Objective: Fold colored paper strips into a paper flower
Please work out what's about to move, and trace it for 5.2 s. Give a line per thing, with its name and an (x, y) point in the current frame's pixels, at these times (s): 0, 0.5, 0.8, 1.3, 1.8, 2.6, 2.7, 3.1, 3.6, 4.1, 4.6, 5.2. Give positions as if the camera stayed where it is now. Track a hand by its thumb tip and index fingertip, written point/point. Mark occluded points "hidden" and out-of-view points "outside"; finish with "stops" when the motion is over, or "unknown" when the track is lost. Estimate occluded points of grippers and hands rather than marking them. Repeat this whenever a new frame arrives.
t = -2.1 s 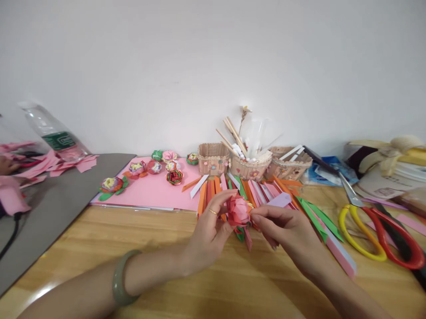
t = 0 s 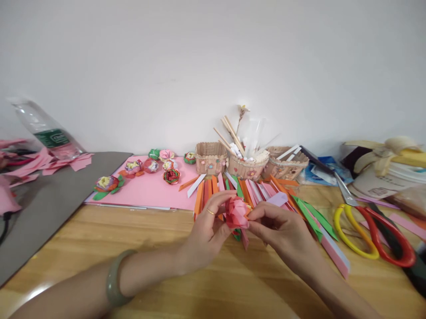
pink and red paper flower with yellow center: (237, 213) (233, 207) (229, 205) (230, 204) (232, 205) (233, 210) (233, 210) (233, 209) (233, 210) (232, 210) (232, 208) (235, 214)
left hand: (234, 222)/(236, 196) (228, 217)/(227, 191) (224, 213)/(221, 190) (224, 208)/(223, 189) (226, 201)/(225, 195) (228, 203)/(227, 196) (228, 203)/(227, 195) (228, 206)/(227, 194) (228, 204)/(230, 195) (226, 203)/(227, 194) (229, 202)/(228, 194) (230, 206)/(229, 196)
right hand: (242, 219)/(246, 228) (247, 217)/(244, 219) (250, 226)/(238, 215) (256, 219)/(245, 212) (247, 213)/(245, 213) (244, 217)/(244, 221) (242, 218)/(242, 225) (243, 219)/(243, 228) (248, 219)/(243, 225) (243, 217)/(242, 229) (243, 217)/(239, 225) (240, 224)/(244, 237)

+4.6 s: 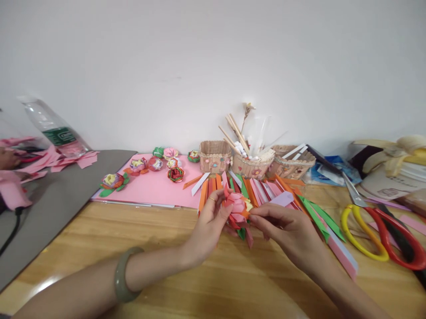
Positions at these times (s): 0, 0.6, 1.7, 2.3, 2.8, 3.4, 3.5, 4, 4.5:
right hand: (248, 217)/(244, 224) (245, 223)/(250, 237) (244, 222)/(247, 236) (247, 222)/(246, 233) (245, 223)/(249, 238) (247, 226)/(247, 235) (250, 223)/(244, 229) (243, 226)/(248, 238) (244, 224)/(246, 238)

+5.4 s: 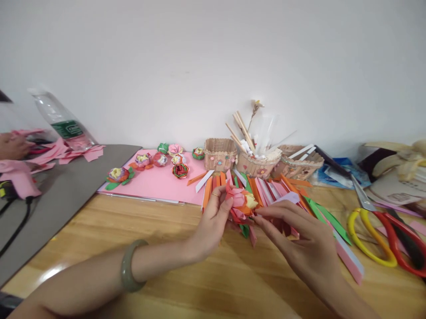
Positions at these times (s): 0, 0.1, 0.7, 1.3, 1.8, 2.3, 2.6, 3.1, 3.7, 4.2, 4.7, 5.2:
pink and red paper flower with yellow center: (242, 204) (242, 204) (238, 200) (243, 203) (248, 213) (256, 211) (249, 210) (244, 210) (246, 212) (244, 209) (246, 211) (248, 213)
left hand: (232, 194)/(234, 190) (234, 196)/(236, 191) (229, 195)/(230, 188) (236, 193)/(237, 191) (237, 196)/(243, 193) (232, 192)/(242, 187) (260, 227)/(249, 191) (250, 213)/(250, 195) (250, 218)/(252, 199) (247, 217)/(248, 197) (248, 218)/(250, 199) (249, 224)/(254, 201)
right hand: (256, 219)/(253, 214) (257, 219)/(255, 216) (264, 218)/(255, 210) (267, 220)/(254, 211) (267, 222)/(261, 220) (267, 211)/(268, 223) (261, 212)/(259, 222) (257, 216)/(254, 220) (259, 219)/(257, 230) (259, 216)/(253, 220) (256, 217)/(255, 231) (257, 219)/(260, 234)

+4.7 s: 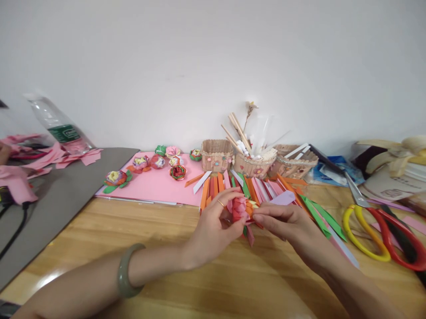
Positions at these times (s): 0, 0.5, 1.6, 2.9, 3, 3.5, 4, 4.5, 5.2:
pink and red paper flower with yellow center: (242, 210) (244, 212) (246, 215) (248, 216) (247, 216) (246, 208) (247, 207) (242, 200) (241, 207)
left hand: (245, 217)/(246, 199) (246, 223)/(250, 200) (248, 230)/(250, 195) (245, 221)/(253, 196) (245, 221)/(253, 196) (243, 209)/(247, 196) (252, 223)/(244, 195) (246, 212)/(234, 190) (231, 193)/(245, 197)
right hand: (252, 216)/(251, 230) (252, 218)/(256, 233) (249, 219)/(255, 227) (249, 221)/(254, 234) (249, 222)/(255, 235) (254, 215)/(249, 218) (260, 211)/(258, 211) (263, 211)/(254, 202) (257, 210)/(255, 211)

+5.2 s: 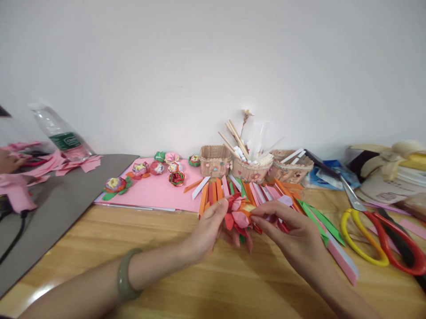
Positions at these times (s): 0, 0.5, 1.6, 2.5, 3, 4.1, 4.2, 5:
left hand: (228, 199)/(243, 202) (236, 223)/(248, 212) (230, 209)/(232, 194) (250, 231)/(242, 193) (243, 221)/(239, 190) (229, 213)/(237, 193) stops
right hand: (254, 215)/(251, 216) (271, 208)/(265, 203) (253, 217)/(248, 215) (254, 218)/(257, 228) (252, 217)/(255, 226) (244, 224)/(242, 232) (244, 224)/(243, 233) (245, 222)/(247, 241)

